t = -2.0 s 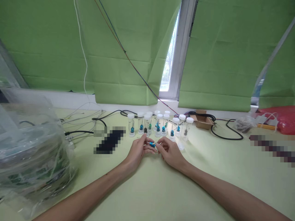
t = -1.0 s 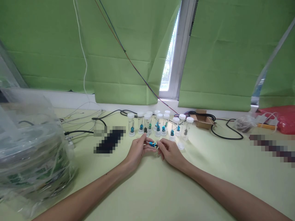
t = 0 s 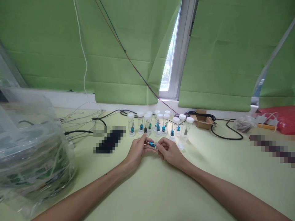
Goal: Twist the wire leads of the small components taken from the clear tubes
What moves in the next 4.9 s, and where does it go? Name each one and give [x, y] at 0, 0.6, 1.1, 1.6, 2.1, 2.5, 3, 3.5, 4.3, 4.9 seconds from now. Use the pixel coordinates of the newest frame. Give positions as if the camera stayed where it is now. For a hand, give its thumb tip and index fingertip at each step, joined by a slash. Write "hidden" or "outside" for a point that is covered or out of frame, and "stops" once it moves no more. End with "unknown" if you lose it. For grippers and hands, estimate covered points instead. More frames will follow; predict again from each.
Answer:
right hand: [156, 144]/[158, 149] [157, 141]/[160, 154] [157, 143]/[159, 154] [155, 147]/[157, 148] [156, 144]/[157, 151] [156, 145]/[157, 150] [155, 146]/[157, 147] [157, 142]/[158, 155] [157, 143]/[158, 156] [156, 144]/[157, 151]

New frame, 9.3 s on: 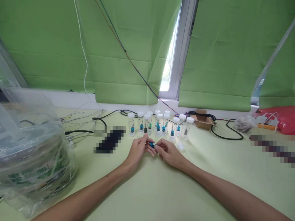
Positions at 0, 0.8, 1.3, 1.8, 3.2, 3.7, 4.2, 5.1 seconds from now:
left hand: [150, 134]/[154, 143] [150, 134]/[154, 143] [150, 134]/[154, 142] [150, 134]/[154, 144] [150, 133]/[155, 142] [158, 141]/[157, 145] [157, 141]/[156, 144] [155, 143]/[157, 147]
right hand: [155, 146]/[157, 150] [155, 147]/[157, 150] [155, 147]/[156, 150] [156, 144]/[159, 155] [156, 145]/[157, 150] [158, 142]/[160, 151] [158, 143]/[159, 150] [180, 128]/[180, 126]

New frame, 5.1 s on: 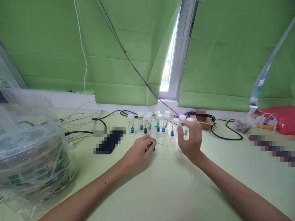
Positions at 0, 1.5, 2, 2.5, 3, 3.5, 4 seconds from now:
small blue component with wire leads: [153, 147] [154, 151] [154, 144] [156, 141] [161, 144] [162, 147] [162, 148]
clear plastic tube with white cap: [182, 138] [181, 137] [174, 137] [164, 145] [163, 147] stops
left hand: [156, 143]/[157, 148] [157, 144]/[158, 156] [153, 135]/[154, 143] [149, 131]/[153, 136] [154, 136]/[157, 139] [156, 138]/[154, 145] [156, 138]/[154, 146]
right hand: [180, 128]/[180, 127] [179, 129]/[183, 126] [170, 134]/[170, 132] [160, 146]/[158, 143] [159, 149]/[155, 142] [157, 149]/[155, 143] [156, 150]/[154, 141]

